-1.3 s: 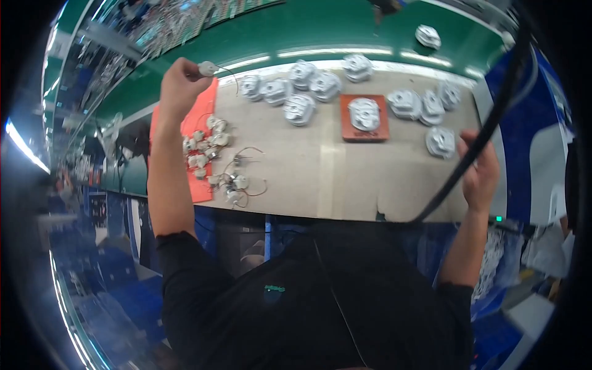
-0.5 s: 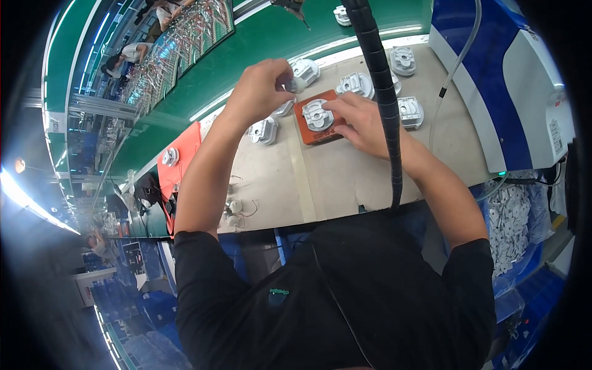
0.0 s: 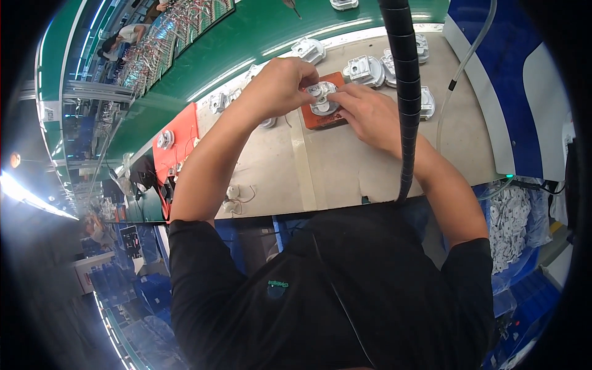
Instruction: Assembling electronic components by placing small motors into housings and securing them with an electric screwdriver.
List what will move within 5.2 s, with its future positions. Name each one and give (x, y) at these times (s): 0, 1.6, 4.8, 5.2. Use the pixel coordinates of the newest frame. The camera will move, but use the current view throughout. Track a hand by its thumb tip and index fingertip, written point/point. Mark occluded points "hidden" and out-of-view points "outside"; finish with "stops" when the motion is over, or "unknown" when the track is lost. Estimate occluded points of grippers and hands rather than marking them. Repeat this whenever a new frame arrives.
white plastic housing: (323, 99) (338, 98) (241, 240) (285, 198)
small motor with wires: (314, 91) (329, 90) (235, 248) hidden
black electric screwdriver: (290, 4) outside hidden hidden
left hand: (313, 98)/(312, 83) (326, 102)/(328, 86) (243, 242)/(239, 243) (287, 197)/(287, 205)

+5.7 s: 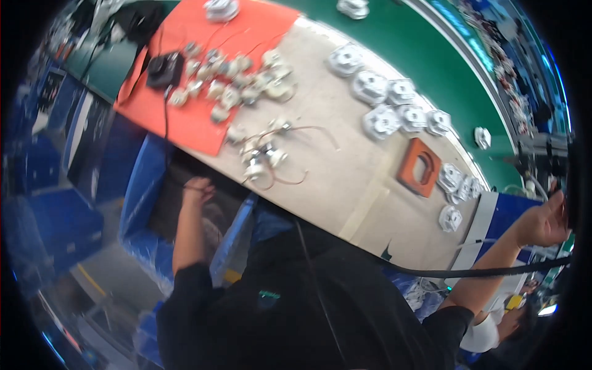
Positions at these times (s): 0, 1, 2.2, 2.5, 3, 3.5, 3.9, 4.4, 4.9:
white plastic housing: (352, 7) outside (311, 48) stops
white plastic housing: (482, 138) (465, 116) (426, 163) (426, 164) (427, 169) (427, 169) (431, 165) (419, 164) (421, 166)
small motor with wires: hidden hidden hidden (275, 75) (271, 34) (459, 200) (462, 169) (434, 165) (434, 165)
left hand: (208, 173)/(208, 173) (302, 3)/outside (272, 41)/(253, 22) (270, 85)/(275, 66) (271, 51)/(281, 22) (447, 208)/(472, 198) (436, 178)/(457, 141) (414, 164)/(424, 145) (414, 166)/(426, 149)
right hand: (560, 196)/(565, 197) (458, 122)/(472, 111) (428, 178)/(429, 142) (431, 183)/(432, 141) (452, 187)/(458, 164) (470, 202)/(461, 174) (468, 172)/(465, 159) (437, 174)/(440, 155) (440, 175)/(439, 158)

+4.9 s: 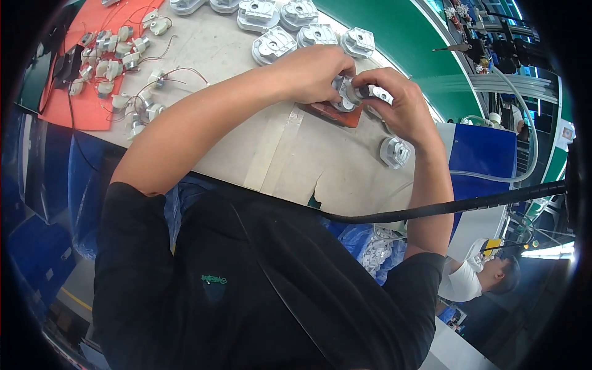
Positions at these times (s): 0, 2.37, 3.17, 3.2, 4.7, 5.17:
small motor with wires: (357, 91) (343, 83) (348, 85) (348, 85) (354, 89) (356, 86)
black electric screwdriver: (513, 49) (477, 74) (436, 74) (435, 73) (441, 53) (431, 47)
left hand: (334, 96)/(346, 76) (345, 87)/(348, 75) (349, 91)/(353, 78) (349, 91)/(352, 78) (335, 96)/(345, 74) (337, 94)/(347, 70)

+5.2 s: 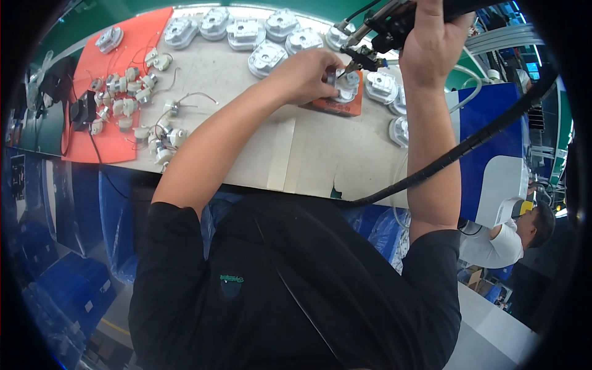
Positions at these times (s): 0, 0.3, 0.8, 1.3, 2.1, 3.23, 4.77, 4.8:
white plastic housing: (344, 87) (343, 89) (341, 49) outside (84, 207) hidden hidden hidden
small motor with wires: (351, 79) (346, 83) (342, 37) outside (76, 222) hidden hidden hidden
black electric screwdriver: (403, 22) hidden outside stops
white plastic housing: hidden hidden (408, 19) (375, 21) (429, 36) (371, 86) (340, 85) (340, 85)
left hand: (335, 91)/(339, 66) (333, 94)/(336, 71) (328, 54)/(327, 32) outside (92, 219)/(81, 218) (177, 184)/(177, 185) (157, 61)/(157, 49) (156, 58)/(154, 46)

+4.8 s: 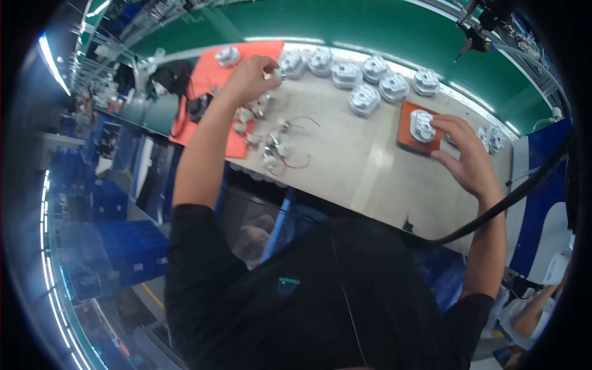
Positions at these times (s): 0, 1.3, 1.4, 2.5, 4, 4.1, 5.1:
black electric screwdriver: (493, 15) (493, 15) (493, 15) (493, 15) (480, 85) (478, 84) (470, 63)
small motor with wires: (276, 74) (433, 126) (434, 125) (433, 125) (431, 125) (431, 124) (436, 125)
left hand: (275, 80)/(273, 70) (423, 138)/(430, 114) (422, 137)/(430, 116) (420, 133)/(428, 118) stops
right hand: (441, 156)/(439, 123) (439, 132)/(436, 116) (441, 132)/(438, 116) (440, 132)/(434, 119) (512, 41)/(509, 29) (497, 37)/(503, 29) unknown

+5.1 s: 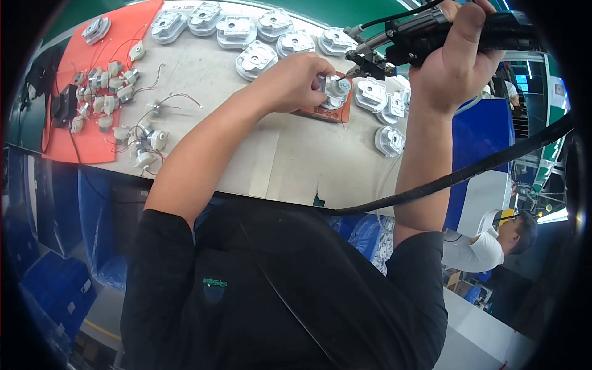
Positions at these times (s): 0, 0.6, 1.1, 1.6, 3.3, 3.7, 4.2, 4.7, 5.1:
black electric screwdriver: (430, 37) (415, 44) (415, 46) (438, 23) hidden hidden hidden hidden (506, 18)
white plastic housing: (334, 93) (336, 93) (334, 94) (329, 91) (137, 208) (185, 176) (187, 169) hidden hidden
small motor with wires: (341, 86) (344, 86) (342, 86) (333, 85) (130, 214) hidden hidden hidden hidden
white plastic housing: hidden hidden hidden hidden (439, 57) (454, 58) (455, 62) (454, 74) (381, 93)
left hand: (318, 95)/(330, 75) (320, 94)/(331, 73) (318, 94)/(330, 73) (322, 94)/(328, 74) (137, 216)/(127, 214) (187, 179)/(179, 179) (190, 175)/(189, 174) (188, 168)/(189, 166) (143, 186)/(148, 185)
right hand: (504, 30)/(494, 4) (460, 6)/outside (463, 10)/outside unknown

